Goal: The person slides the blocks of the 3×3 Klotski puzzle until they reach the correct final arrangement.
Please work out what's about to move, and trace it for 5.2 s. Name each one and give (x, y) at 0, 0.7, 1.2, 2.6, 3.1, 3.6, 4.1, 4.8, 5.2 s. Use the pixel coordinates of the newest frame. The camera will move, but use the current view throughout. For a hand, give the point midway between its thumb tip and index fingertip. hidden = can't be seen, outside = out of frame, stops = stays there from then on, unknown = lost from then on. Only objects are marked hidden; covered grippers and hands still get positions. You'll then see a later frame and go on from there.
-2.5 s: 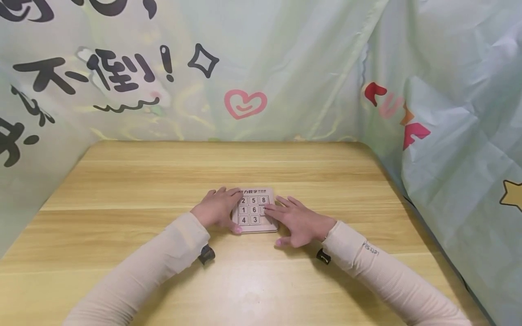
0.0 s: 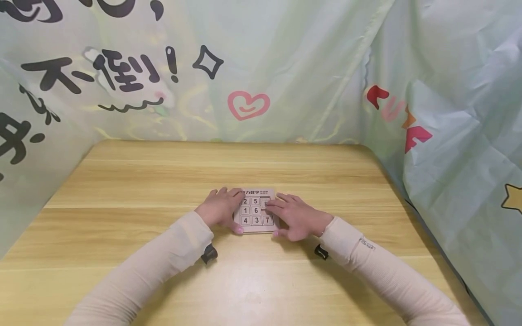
right hand: (273, 222) (272, 224) (263, 215) (271, 215) (259, 217) (253, 217) (258, 216) (257, 221) (251, 227)

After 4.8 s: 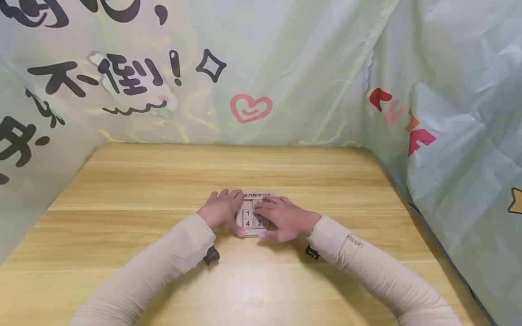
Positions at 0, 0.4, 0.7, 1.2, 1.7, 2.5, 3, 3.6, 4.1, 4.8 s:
right hand: (260, 223) (254, 229) (253, 226) (252, 222) (256, 234) (255, 229) (259, 234) unknown

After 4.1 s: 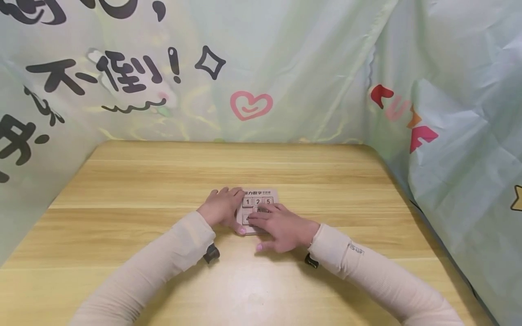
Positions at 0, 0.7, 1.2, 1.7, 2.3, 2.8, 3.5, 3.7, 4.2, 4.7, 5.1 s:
number 3 tile: (259, 221) (259, 221) (259, 221) (259, 221) (258, 220) (258, 211) stops
number 6 tile: hidden (259, 211) (249, 212) stops
right hand: (255, 235) (263, 227) (256, 228) (258, 230) (262, 236) (262, 229) (266, 237) (262, 237) (272, 223) (274, 228) (273, 232)

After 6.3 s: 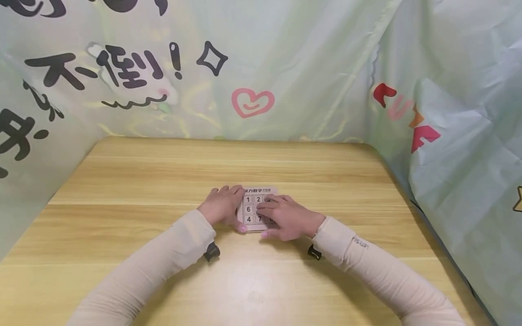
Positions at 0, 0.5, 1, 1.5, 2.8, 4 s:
right hand: (262, 224) (271, 222) (271, 218) (256, 224) (255, 217) (255, 216)

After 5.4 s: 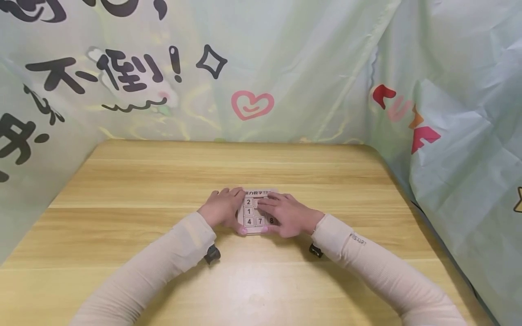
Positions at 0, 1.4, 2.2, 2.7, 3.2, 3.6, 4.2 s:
number 6 tile: hidden (260, 212) (260, 212) (261, 211) (271, 211) (270, 212) hidden
right hand: (263, 219) (266, 223) (271, 217) (267, 227) (276, 222) (266, 216) (265, 224)

